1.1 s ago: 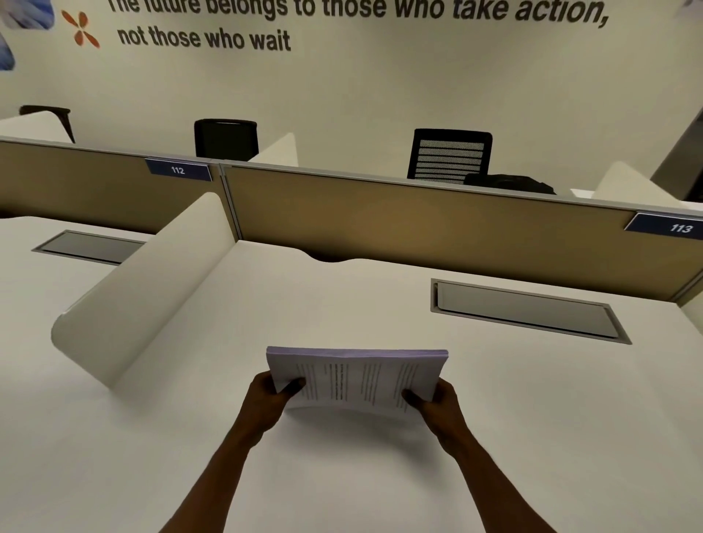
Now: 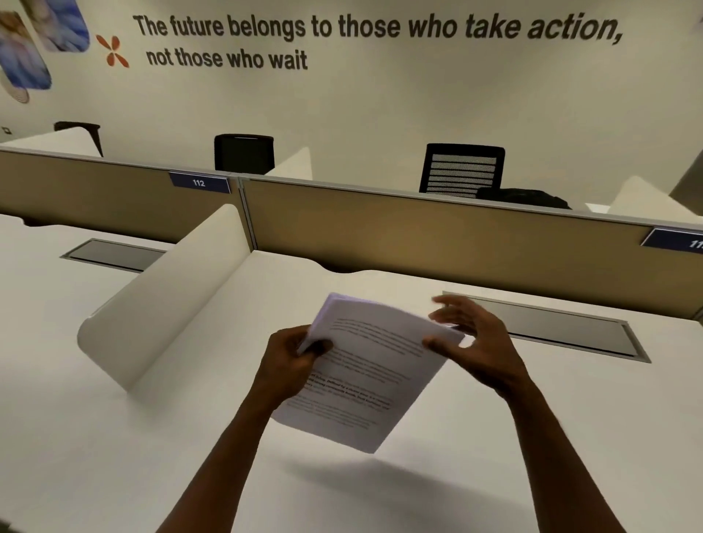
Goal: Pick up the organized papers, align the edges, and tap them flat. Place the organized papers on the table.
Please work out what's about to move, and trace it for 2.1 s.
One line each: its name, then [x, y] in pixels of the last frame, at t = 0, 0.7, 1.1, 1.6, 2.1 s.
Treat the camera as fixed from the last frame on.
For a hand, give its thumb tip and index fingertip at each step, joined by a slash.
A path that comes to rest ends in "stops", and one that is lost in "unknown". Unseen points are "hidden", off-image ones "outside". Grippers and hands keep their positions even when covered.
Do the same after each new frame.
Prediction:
stack of printed white papers: [360, 371] [366, 376] [342, 338] [278, 305] [261, 284]
left hand: [328, 340]/[331, 343] [333, 380]/[332, 368] [306, 339]/[304, 330] [247, 293]/[244, 281] [239, 274]/[230, 268]
right hand: [423, 340]/[432, 302] [395, 393]/[400, 371] [373, 344]/[380, 328] [302, 304]/[310, 303] [287, 287]/[285, 291]

